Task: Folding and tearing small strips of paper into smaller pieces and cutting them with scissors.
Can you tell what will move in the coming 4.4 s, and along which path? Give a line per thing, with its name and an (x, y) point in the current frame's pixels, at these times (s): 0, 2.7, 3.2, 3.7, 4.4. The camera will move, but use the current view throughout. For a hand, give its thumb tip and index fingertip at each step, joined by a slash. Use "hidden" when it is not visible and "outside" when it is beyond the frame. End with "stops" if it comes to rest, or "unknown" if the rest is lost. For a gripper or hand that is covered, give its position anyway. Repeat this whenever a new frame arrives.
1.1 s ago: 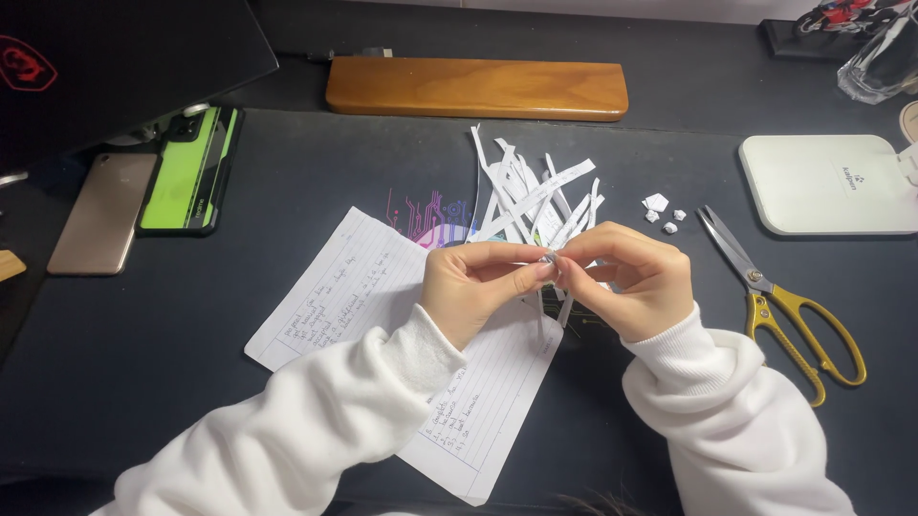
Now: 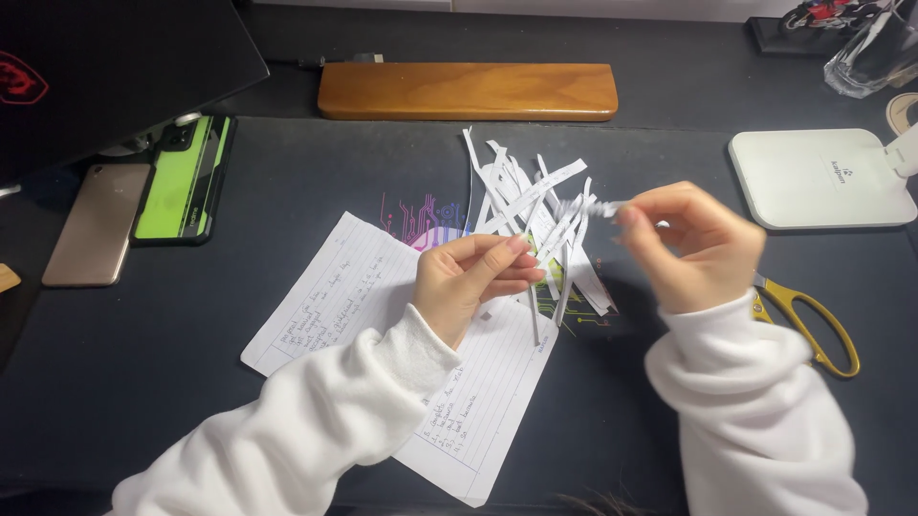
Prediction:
small accordion-folded paper piece: (604, 209) (658, 259) stops
lined notebook sheet with handwriting: (387, 327) (387, 327) (387, 327) (387, 327) (326, 345)
right hand: (624, 208)/(627, 214) (762, 182)/(759, 172) (731, 187)/(726, 179) (694, 196)/(692, 183) (640, 211)/(630, 209)

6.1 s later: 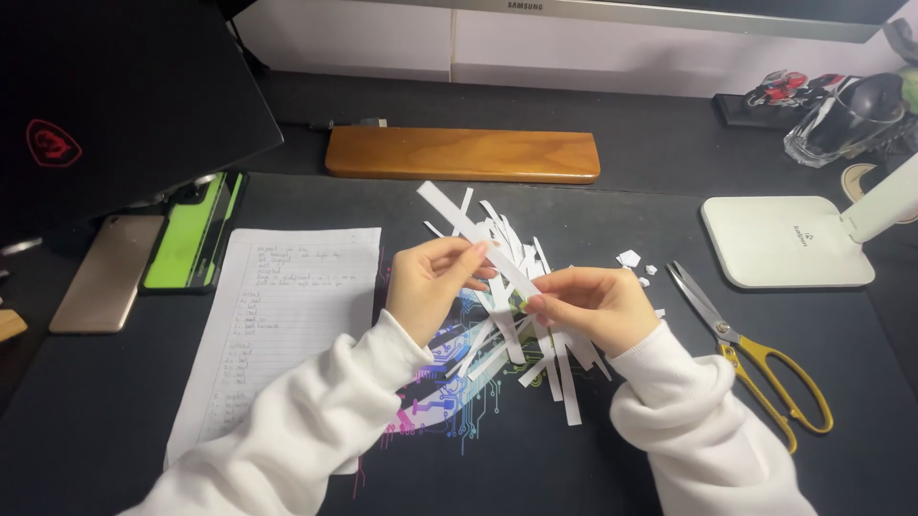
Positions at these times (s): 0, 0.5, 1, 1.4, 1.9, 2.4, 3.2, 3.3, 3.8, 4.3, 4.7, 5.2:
yellow-handled scissors: (737, 344) (737, 339) (784, 362) (651, 331) (629, 332) (620, 329) (609, 328) (607, 328) (606, 329) (604, 330) (602, 331) (578, 295)
white paper strip: (480, 244) (483, 249) (486, 221) (502, 186) (517, 194) (515, 190) (513, 192) (512, 194) (511, 195) (510, 210) (513, 217) (507, 204)
left hand: (488, 248)/(493, 255) (482, 258)/(448, 228) (508, 258)/(507, 221) (524, 221)/(512, 170) (542, 244)/(532, 197) (536, 241)/(534, 199) (532, 245)/(532, 201) (533, 245)/(532, 201) (533, 245)/(532, 200) (527, 245)/(519, 201) (526, 247)/(522, 202) (526, 248)/(518, 194)
right hand: (527, 305)/(526, 287) (755, 407)/(767, 372) (763, 384)/(781, 321) (685, 352)/(593, 294) (647, 362)/(577, 313) (637, 357)/(575, 312) (619, 360)/(579, 319) (618, 360)/(580, 321) (610, 359)/(582, 323) (599, 360)/(587, 327) (592, 351)/(579, 319) (581, 311)/(551, 317)

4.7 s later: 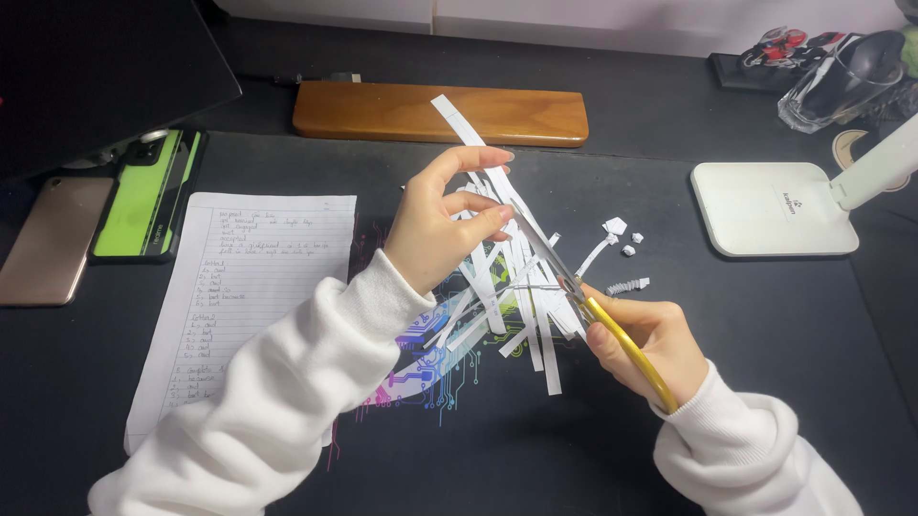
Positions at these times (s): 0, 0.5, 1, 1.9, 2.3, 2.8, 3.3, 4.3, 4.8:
yellow-handled scissors: (588, 301) (565, 262) (554, 263) (559, 260) stops
white paper strip: (496, 178) (490, 163) (477, 168) (503, 189) (507, 190) (506, 196) (501, 192) (524, 213) (524, 214)
left hand: (509, 211)/(506, 162) (510, 212)/(502, 152) (501, 217)/(487, 139) (522, 243)/(503, 141) (534, 246)/(489, 129) (508, 203)/(497, 131) (507, 195)/(498, 136) (528, 226)/(510, 133) (530, 227)/(505, 132)
right hand: (578, 322)/(565, 289) (567, 280)/(536, 286) (544, 272)/(541, 315) (558, 276)/(556, 318) (558, 277)/(585, 328) (550, 288)/(530, 265) (556, 284)/(521, 272) (561, 277)/(519, 257) (552, 284)/(526, 267)

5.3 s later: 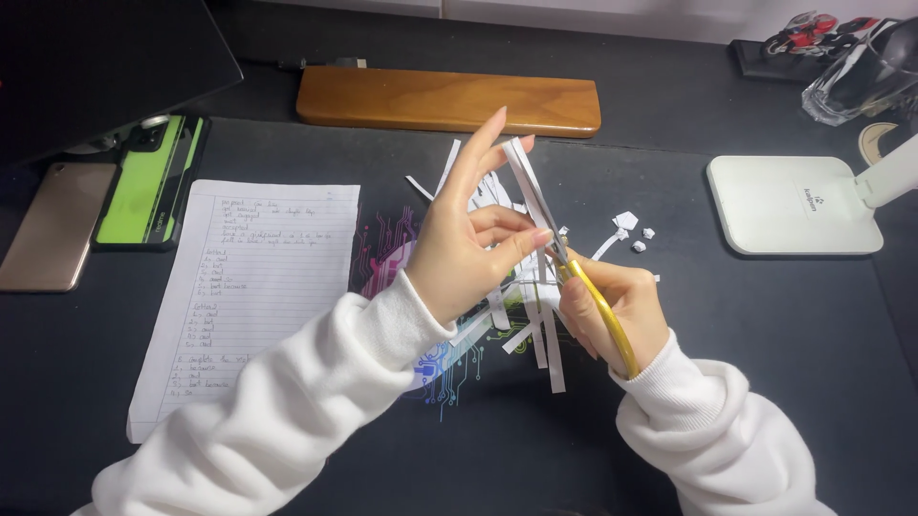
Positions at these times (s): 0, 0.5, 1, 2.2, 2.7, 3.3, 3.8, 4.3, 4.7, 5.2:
yellow-handled scissors: (571, 264) (578, 265) (577, 269) hidden (764, 320) stops
white paper strip: (536, 215) (544, 221) (540, 232) (527, 229) (506, 186) (501, 284) (504, 235) (510, 202) (503, 192) (485, 189)
narrow white paper strip: hidden hidden hidden hidden (545, 201) (538, 203) (563, 210) (583, 196) (553, 194) (555, 180)
left hand: (549, 238)/(501, 117) (561, 253)/(517, 130) (557, 266)/(534, 161) (542, 239)/(536, 244) (519, 203)/(500, 180) (529, 218)/(528, 206) (520, 193)/(513, 168) (549, 225)/(541, 205) (540, 214)/(530, 196) (528, 213)/(521, 197)
right hand: (569, 278)/(527, 260) (567, 281)/(538, 281) (572, 278)/(552, 314) (628, 286)/(629, 260) (525, 232)/(535, 220) (518, 235)/(518, 227) (530, 238)/(519, 232) (544, 223)/(533, 216) (532, 226)/(535, 218) (536, 224)/(534, 220)

